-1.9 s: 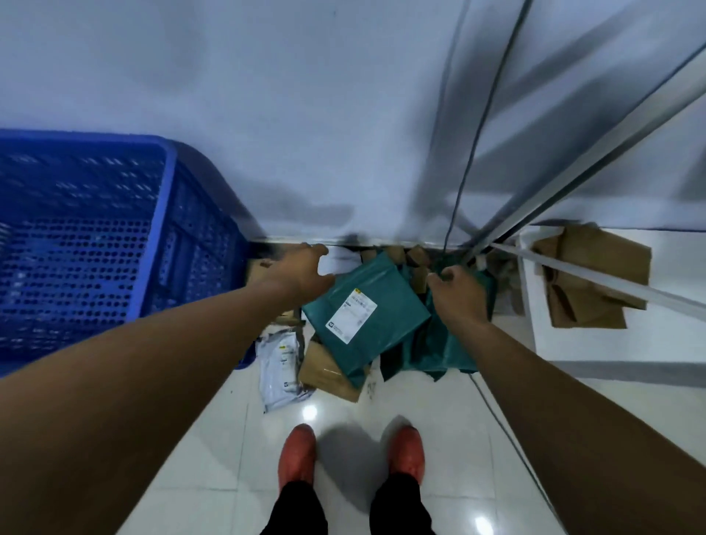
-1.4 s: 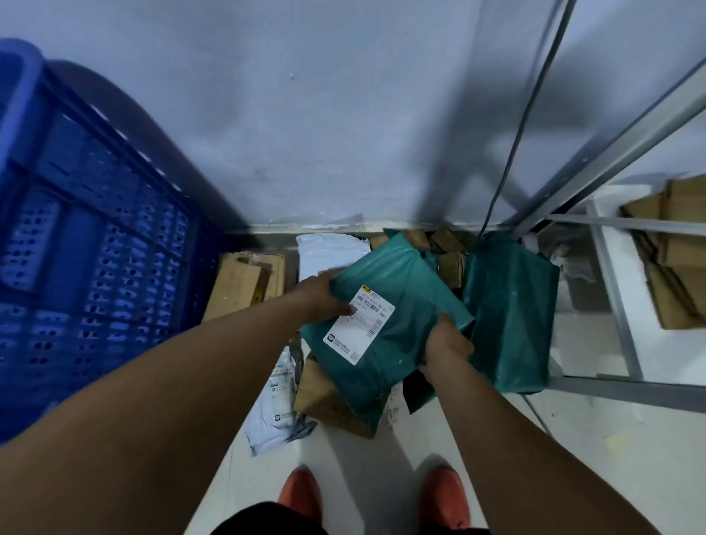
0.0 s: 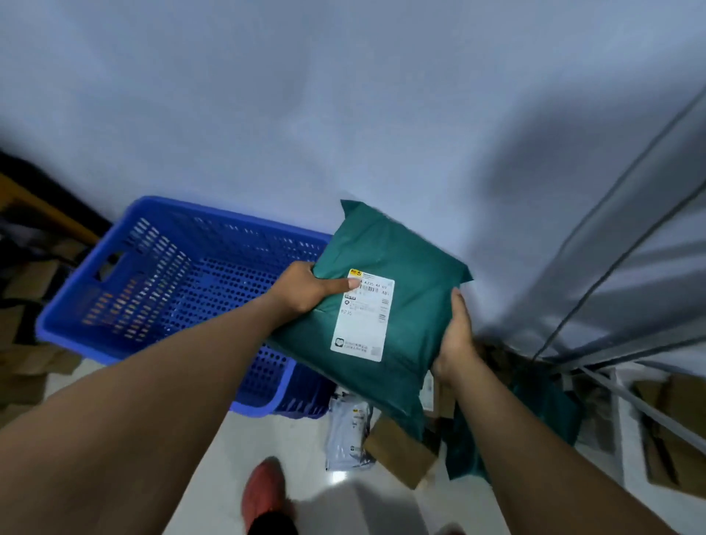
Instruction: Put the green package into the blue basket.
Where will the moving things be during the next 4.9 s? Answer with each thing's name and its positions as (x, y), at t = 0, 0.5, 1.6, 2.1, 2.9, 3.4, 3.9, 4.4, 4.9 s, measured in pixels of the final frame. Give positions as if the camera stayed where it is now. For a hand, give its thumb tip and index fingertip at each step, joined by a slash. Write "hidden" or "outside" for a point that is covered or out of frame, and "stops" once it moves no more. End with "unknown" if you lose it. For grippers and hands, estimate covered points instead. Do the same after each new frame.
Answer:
flat green mailer package: (381, 309) (211, 298) (269, 319) (287, 308) (282, 315) stops
thick green mailer package: (546, 406) (546, 406) (546, 406) (546, 406) (546, 406) (546, 406) (530, 425) (527, 424) (506, 432)
left hand: (357, 288)/(343, 289) (183, 273)/(183, 286) (257, 326)/(247, 325) (270, 332)/(258, 318) (296, 273)/(304, 272) (458, 338)/(459, 336) (529, 461)/(505, 436) (540, 453)/(502, 410) (501, 424)/(500, 416)
right hand: (448, 289)/(414, 298) (246, 270)/(275, 289) (281, 330)/(297, 342) (304, 330)/(308, 342) (291, 291)/(280, 289) (481, 361)/(469, 363) (555, 462)/(547, 459) (558, 443)/(553, 447) (564, 439)/(546, 448)

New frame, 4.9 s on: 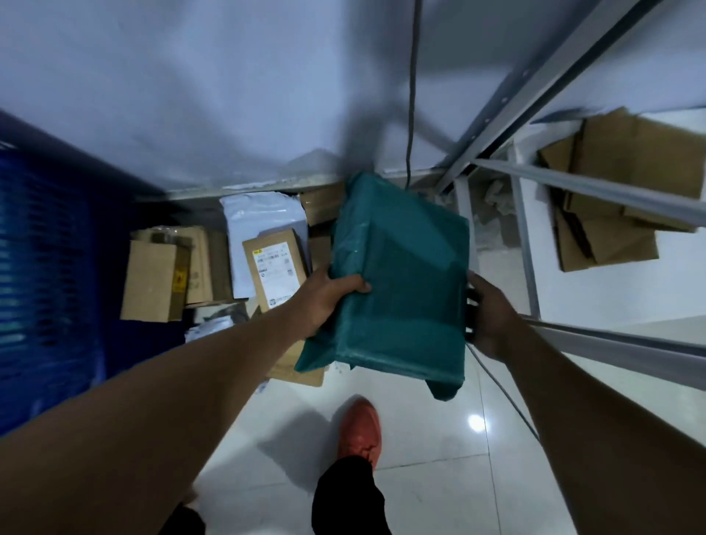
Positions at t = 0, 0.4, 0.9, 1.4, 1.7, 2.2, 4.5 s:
thick green mailer package: (399, 285) (304, 296) (238, 278) (223, 170) (128, 119) (179, 250) outside
left hand: (368, 294)/(369, 280) (204, 311)/(231, 298) (55, 301)/(107, 308) (5, 255)/outside outside outside/(59, 252) unknown
right hand: (461, 271)/(443, 290) (334, 315)/(328, 321) (247, 314)/(236, 307) outside/(174, 174) outside outside outside

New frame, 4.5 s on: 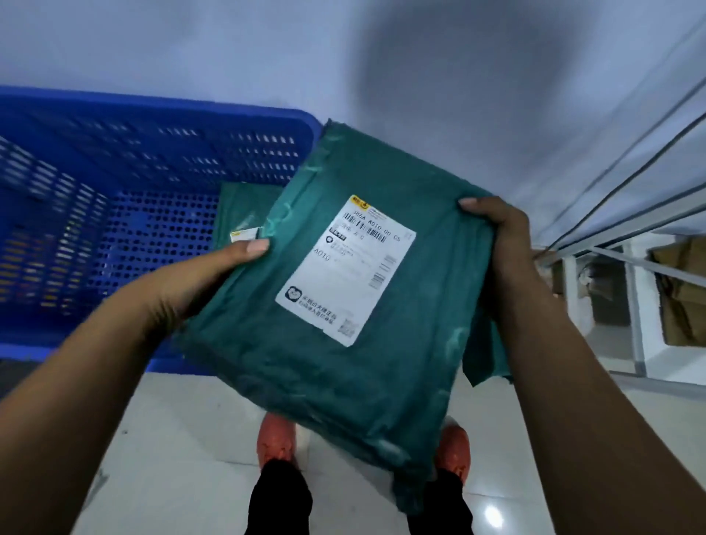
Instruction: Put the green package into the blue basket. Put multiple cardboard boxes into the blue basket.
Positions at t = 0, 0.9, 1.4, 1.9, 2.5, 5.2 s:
thick green mailer package: (353, 298) (183, 252) (187, 246) (203, 251) (204, 245) hidden
left hand: (255, 246)/(291, 269) (67, 235)/(87, 245) (97, 241)/(104, 240) (145, 243)/(147, 226) (170, 303)/(196, 250) (409, 342)/(392, 346)
right hand: (461, 207)/(436, 196) (176, 225)/(176, 235) (171, 215)/(188, 225) (168, 220)/(187, 200) (195, 264)/(227, 240) (460, 354)/(456, 363)

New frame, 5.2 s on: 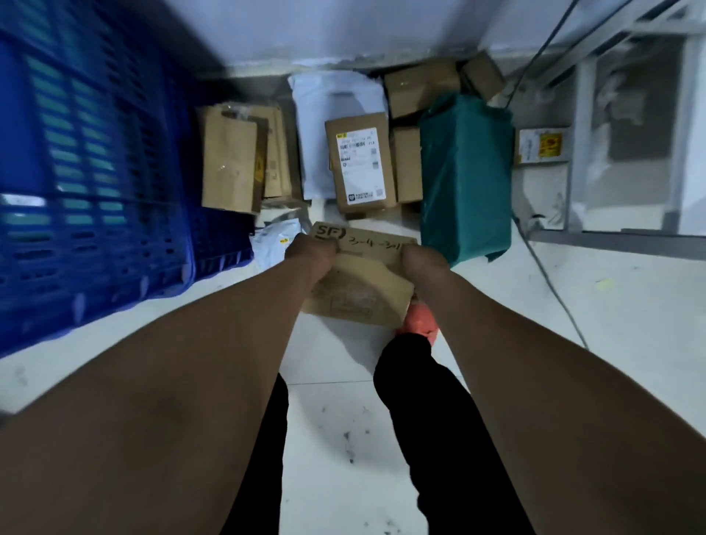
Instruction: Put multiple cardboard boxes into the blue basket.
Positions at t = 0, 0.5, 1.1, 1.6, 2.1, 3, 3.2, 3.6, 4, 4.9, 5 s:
SF cardboard box with handwriting: (359, 274) (331, 207) hidden hidden hidden outside outside outside outside outside outside
left hand: (334, 241)/(318, 248) (217, 80)/(244, 172) unknown
right hand: (408, 246)/(406, 256) (443, 120)/(422, 150) unknown

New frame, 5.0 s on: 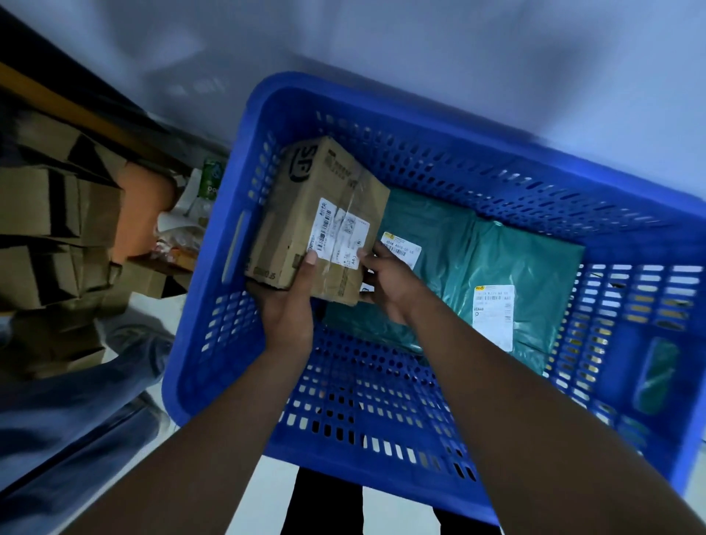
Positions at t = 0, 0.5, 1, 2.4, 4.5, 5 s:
left hand: (314, 261)/(265, 258) (286, 242)/(299, 248) (321, 258)/(272, 246) (303, 258)/(302, 249) unknown
right hand: (357, 253)/(349, 240) (322, 220)/(346, 172) (361, 204)/(392, 180) (295, 189)/(310, 150) unknown

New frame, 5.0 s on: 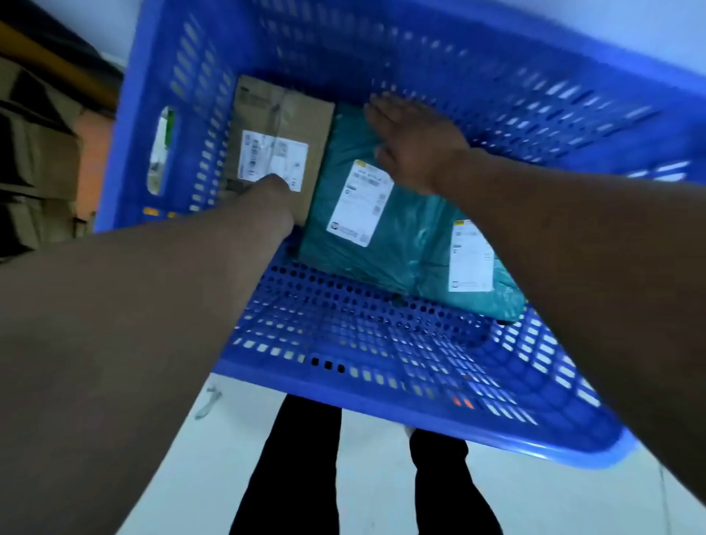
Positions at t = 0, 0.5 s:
right hand: (377, 145)/(373, 96) (700, 204)/outside

